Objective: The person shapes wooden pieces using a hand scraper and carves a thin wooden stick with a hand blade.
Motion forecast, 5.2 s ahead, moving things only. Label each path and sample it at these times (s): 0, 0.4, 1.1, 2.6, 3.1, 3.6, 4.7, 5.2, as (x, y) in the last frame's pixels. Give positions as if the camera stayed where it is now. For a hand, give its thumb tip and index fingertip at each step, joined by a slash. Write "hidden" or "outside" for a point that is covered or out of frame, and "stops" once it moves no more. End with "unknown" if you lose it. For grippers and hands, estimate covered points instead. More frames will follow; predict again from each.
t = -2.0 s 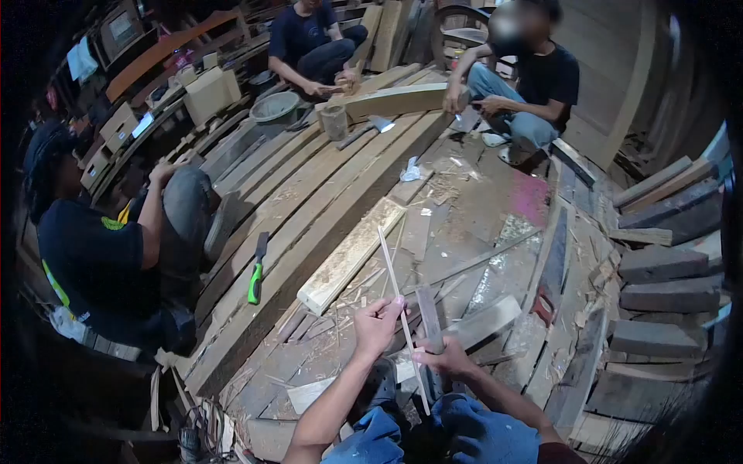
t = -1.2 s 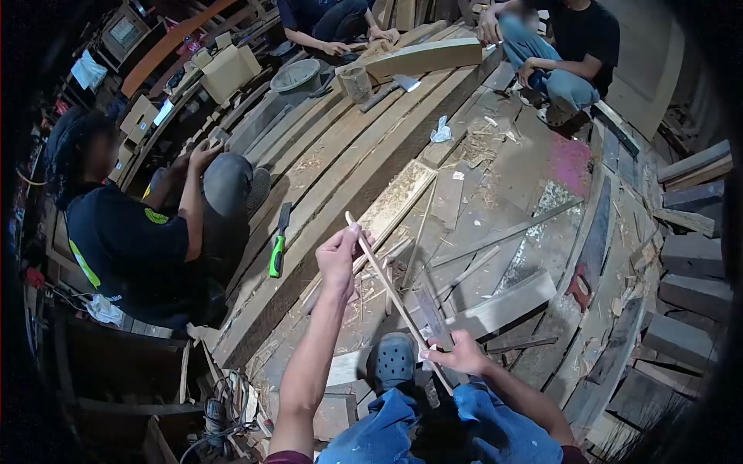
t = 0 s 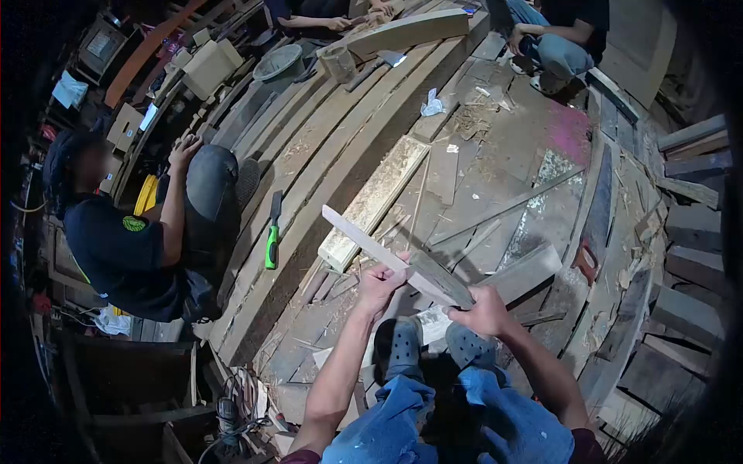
thin wooden stick: (389, 258) (389, 261) (394, 270) (436, 302) (455, 310) (453, 311) (460, 294) (466, 294)
flat gray hand scraper: (443, 280) (434, 289) (444, 291) (488, 285) (498, 276) (490, 291) (490, 295) (507, 291)
left hand: (404, 270)/(405, 256) (392, 263)/(394, 263) (345, 258)/(351, 254) (402, 312)/(398, 306) (444, 327)/(437, 323) (451, 325)/(444, 322) (462, 311)/(465, 310) (467, 309)/(466, 308)
right hand: (448, 314)/(453, 300) (452, 308)/(461, 291) (464, 308)/(470, 282) (510, 293)/(510, 287) (520, 287)/(515, 281) (499, 317)/(502, 290) (502, 322)/(503, 294) (508, 318)/(513, 292)

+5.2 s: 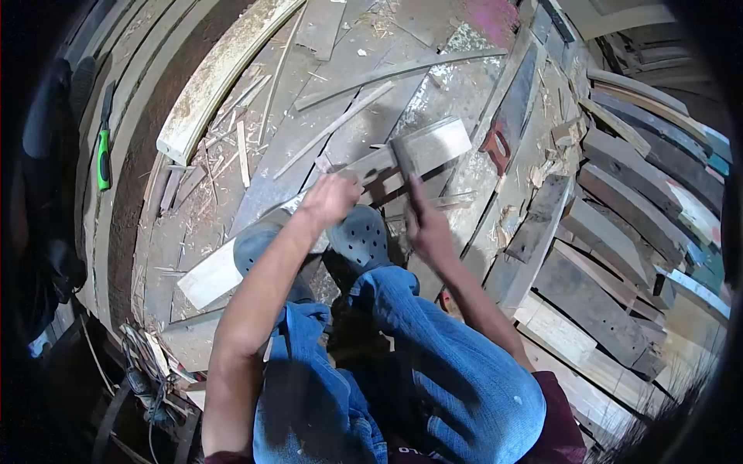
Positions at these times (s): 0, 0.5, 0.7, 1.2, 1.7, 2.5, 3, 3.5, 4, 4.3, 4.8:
thin wooden stick: (348, 174) (345, 171) (345, 175) (337, 180) (331, 184) (342, 179) (331, 182) (340, 176) (345, 186) (350, 173) (247, 117)
flat gray hand scraper: (407, 172) (382, 183) (393, 177) (380, 176) (359, 193) (400, 155) (352, 185) (387, 171) (417, 164) (446, 176) (525, 249)
left hand: (350, 195)/(349, 194) (353, 193)/(350, 191) (357, 192)/(344, 193) (341, 198)/(332, 192) (339, 202)/(331, 201) (337, 196)/(332, 190) (331, 201)/(326, 201) (327, 197)/(330, 190) (330, 200)/(331, 187) (339, 191)/(329, 185) (251, 142)/(253, 151)
right hand: (409, 208)/(416, 173) (394, 222)/(391, 184) (401, 220)/(400, 181) (388, 221)/(382, 183) (384, 235)/(372, 198) (403, 209)/(398, 164) (375, 225)/(362, 188) (392, 211)/(397, 172) (416, 199)/(425, 168) (438, 208)/(455, 177) (510, 279)/(534, 255)

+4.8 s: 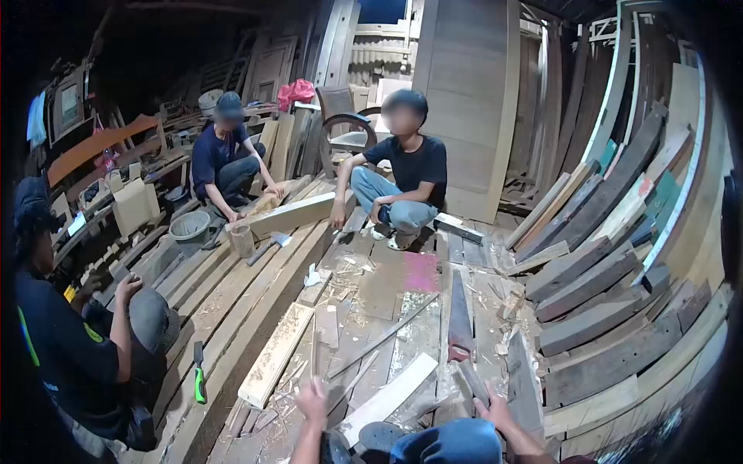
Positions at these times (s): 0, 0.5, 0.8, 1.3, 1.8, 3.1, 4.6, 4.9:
thin wooden stick: (313, 369) (304, 387) (335, 397) (343, 397) (335, 402) (349, 408) stops
flat gray hand scraper: (475, 384) (469, 386) (465, 387) (403, 379) (379, 378) (395, 391) (391, 397) (388, 397)
left hand: (317, 378)/(318, 383) (299, 400)/(298, 405) (331, 409)/(326, 408) (352, 413)/(329, 406) (346, 419)/(328, 411) (367, 405)/(368, 397) stops
right hand: (475, 402)/(487, 384) (476, 420)/(483, 398) (464, 410)/(474, 387) (407, 398)/(409, 382) (377, 396)/(382, 391) (398, 403)/(402, 390) (404, 411)/(394, 391) (400, 417)/(390, 394)

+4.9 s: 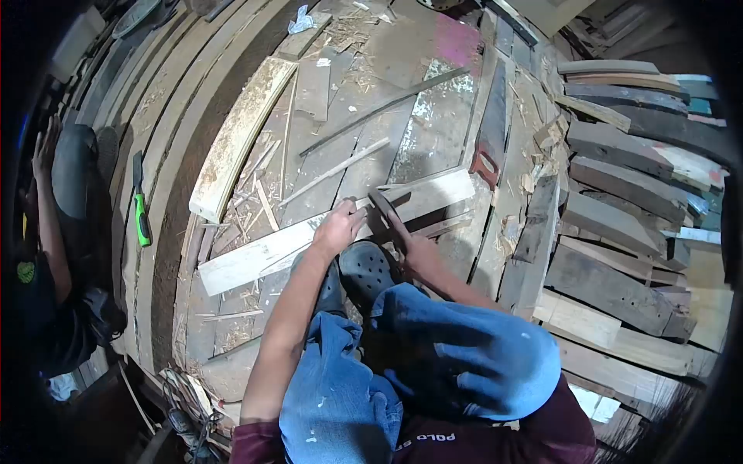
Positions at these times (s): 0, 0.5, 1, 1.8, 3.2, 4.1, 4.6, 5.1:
right hand: (400, 249)/(394, 212) (406, 245)/(402, 204) (402, 254)/(396, 212) (394, 256)/(388, 221) (400, 241)/(403, 212) (390, 248)/(387, 217) stops

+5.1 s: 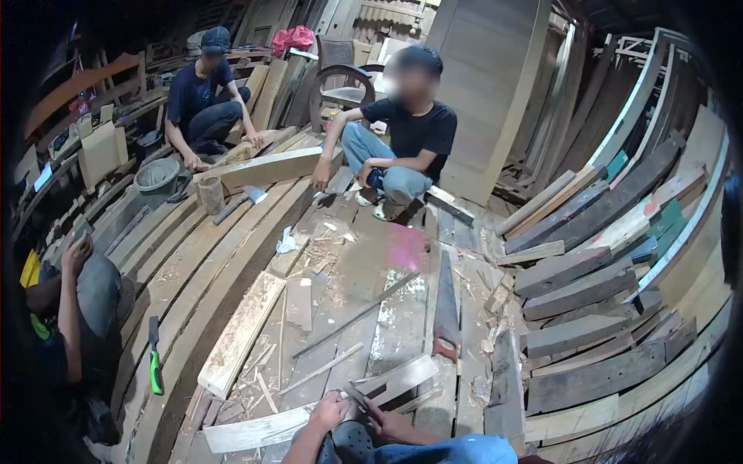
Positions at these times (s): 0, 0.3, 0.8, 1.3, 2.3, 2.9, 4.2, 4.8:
thin wooden stick: (330, 409) (322, 414) (323, 411) (325, 411) (333, 409) (348, 402) stops
flat gray hand scraper: (363, 403) (365, 406) (363, 398) (369, 396) (371, 397) (381, 388) (378, 389) (373, 391)
left hand: (349, 408)/(348, 407) (347, 404)/(346, 404) (349, 403)/(348, 399) (348, 402)/(350, 394) (334, 415)/(333, 414) (371, 400)/(369, 393) (369, 396)/(361, 392) (368, 396)/(360, 393)
right hand: (369, 422)/(369, 397) (374, 423)/(368, 400) (375, 416)/(373, 395) (380, 415)/(374, 392) (379, 412)/(385, 398) (387, 400)/(386, 414) stops

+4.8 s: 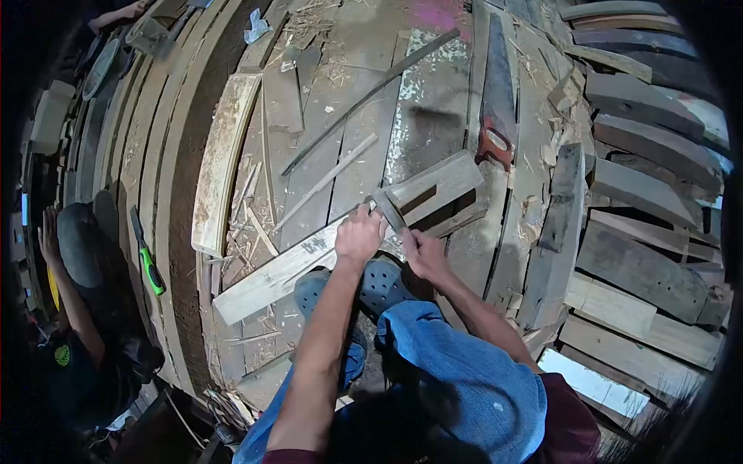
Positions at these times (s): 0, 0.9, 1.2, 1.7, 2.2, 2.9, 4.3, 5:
flat gray hand scraper: (391, 215) (421, 195) (410, 202) (422, 195) (432, 187) (429, 189) (427, 190) (415, 209)
right hand: (403, 233)/(407, 245) (427, 212)/(431, 223) (423, 219)/(426, 226) (428, 213)/(432, 226) (429, 210)/(432, 222) (434, 207)/(434, 221) (429, 207)/(431, 220) (426, 224)/(431, 233)

